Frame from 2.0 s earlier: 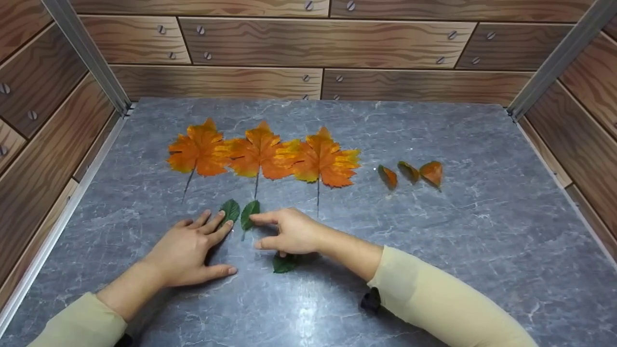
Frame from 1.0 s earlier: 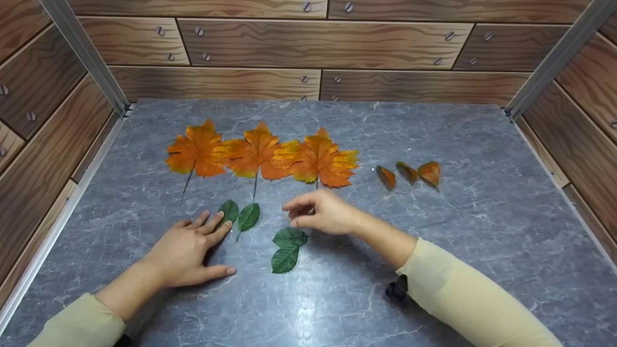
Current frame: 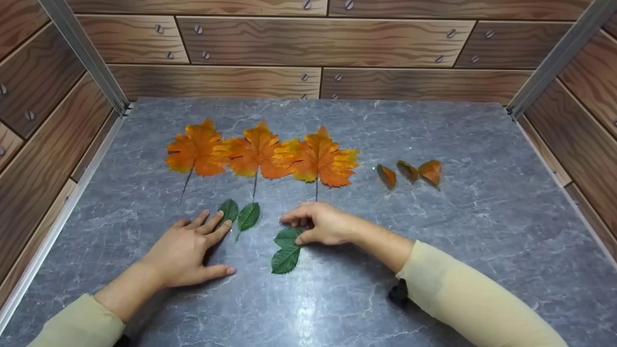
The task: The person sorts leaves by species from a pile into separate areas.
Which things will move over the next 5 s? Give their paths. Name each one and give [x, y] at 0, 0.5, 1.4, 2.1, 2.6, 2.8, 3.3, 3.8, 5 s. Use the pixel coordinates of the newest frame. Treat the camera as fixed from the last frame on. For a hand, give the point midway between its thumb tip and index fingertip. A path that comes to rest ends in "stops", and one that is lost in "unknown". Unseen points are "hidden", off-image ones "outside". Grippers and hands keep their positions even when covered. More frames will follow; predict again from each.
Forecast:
green oval leaf: [289, 237] [294, 239] [313, 225] [298, 205] [285, 206] [281, 211] [277, 215] [274, 217] [272, 218]
right hand: [298, 235] [302, 236] [320, 224] [309, 216] [294, 217] [291, 220] [287, 225] stops

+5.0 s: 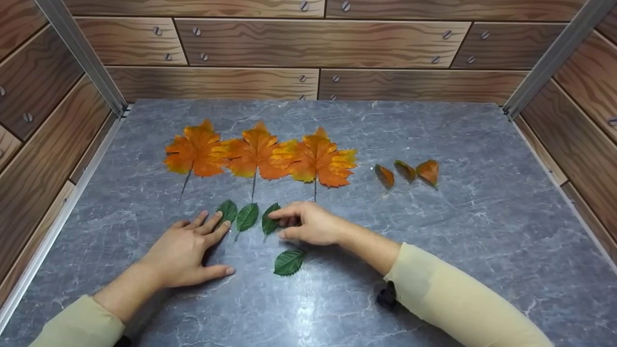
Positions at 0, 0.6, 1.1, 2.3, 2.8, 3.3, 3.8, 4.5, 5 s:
green oval leaf: [288, 262] [288, 262] [288, 262] [290, 260] [296, 255] [301, 230] [295, 221] stops
right hand: [284, 229] [299, 240] [296, 252] [300, 260] [305, 251] [310, 228] [308, 222] stops

